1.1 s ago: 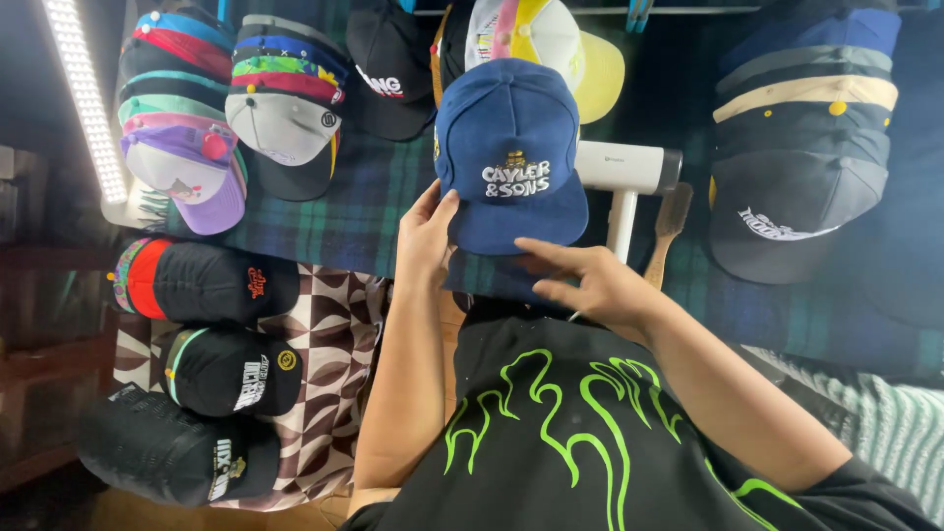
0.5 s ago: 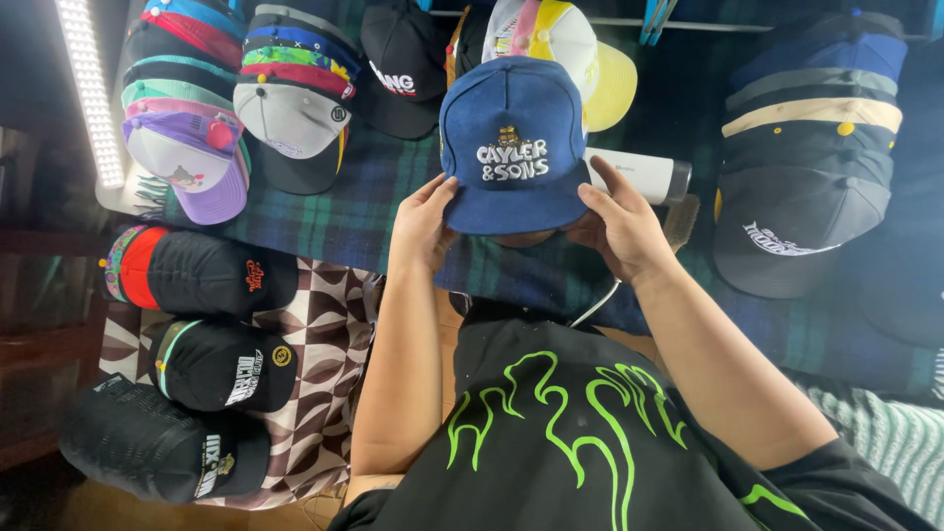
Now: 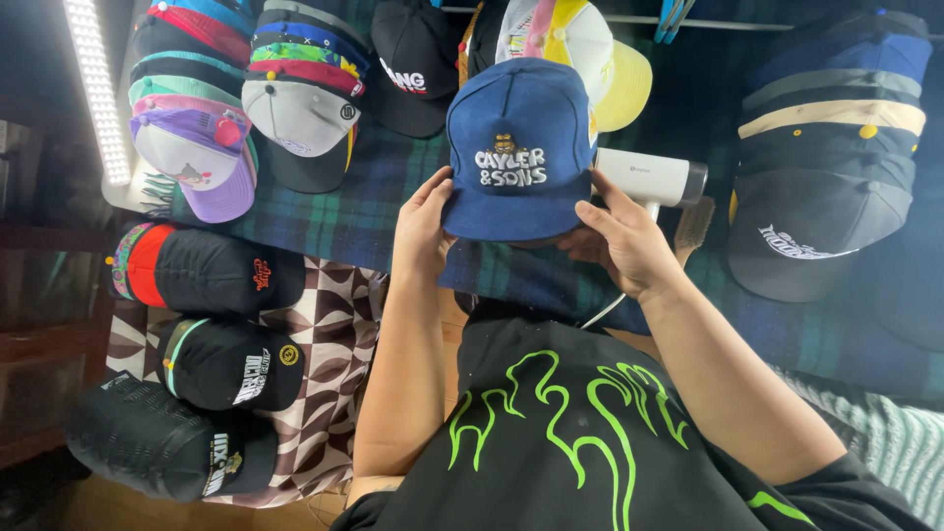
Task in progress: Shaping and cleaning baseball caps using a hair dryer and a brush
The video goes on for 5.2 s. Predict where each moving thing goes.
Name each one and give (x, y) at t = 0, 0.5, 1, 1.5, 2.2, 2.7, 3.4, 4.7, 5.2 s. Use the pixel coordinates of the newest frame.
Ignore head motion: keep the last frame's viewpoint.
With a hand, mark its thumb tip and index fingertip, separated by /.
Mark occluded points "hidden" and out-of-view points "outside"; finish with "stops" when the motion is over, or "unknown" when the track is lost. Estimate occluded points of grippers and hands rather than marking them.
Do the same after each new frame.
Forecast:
blue Cayler & Sons cap: (519, 149) (523, 131) (535, 127) (537, 168) (528, 237) (525, 163) (531, 182) (522, 188) (525, 177)
left hand: (448, 183)/(447, 171) (446, 135)/(468, 131) (453, 107)/(509, 111) (457, 157)/(490, 176) (468, 224)/(464, 207) (446, 185)/(441, 167) (473, 228)/(460, 199) (499, 115)/(516, 114) (466, 147)/(486, 129)
right hand: (581, 205)/(591, 173) (600, 201)/(600, 168) (610, 184)/(607, 152) (595, 235)/(616, 193) (583, 281)/(590, 269) (585, 227)/(610, 188) (574, 260)/(593, 219) (571, 138)/(565, 126) (590, 170)/(593, 143)

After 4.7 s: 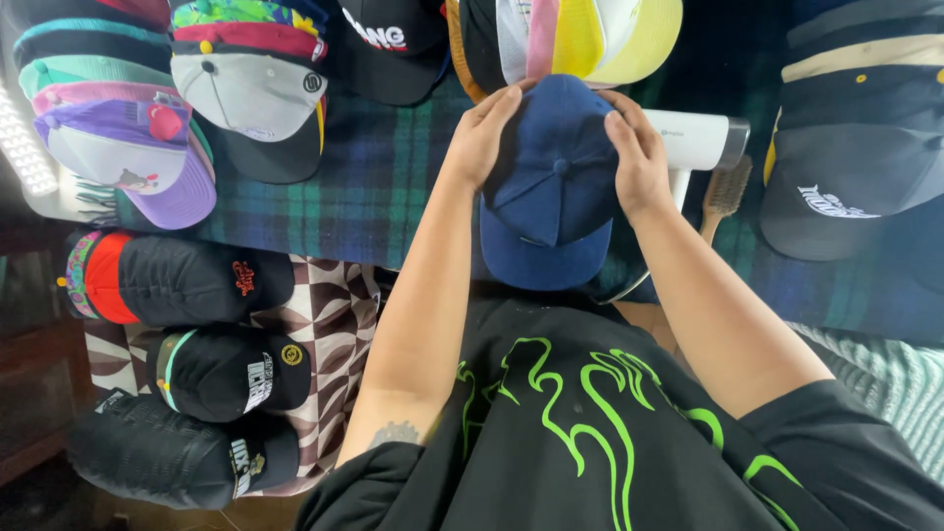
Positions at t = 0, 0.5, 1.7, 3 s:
blue Cayler & Sons cap: (550, 180) (557, 170) (548, 174) (534, 196)
wooden brush: (717, 208) (717, 208) (717, 208) (576, 295)
left hand: (519, 91)/(535, 84) (480, 136)/(501, 107) (514, 250)/(490, 243) (396, 352)/(403, 348)
right hand: (611, 116)/(597, 96) (635, 155)/(632, 115) (617, 251)/(611, 237) (565, 330)/(586, 303)

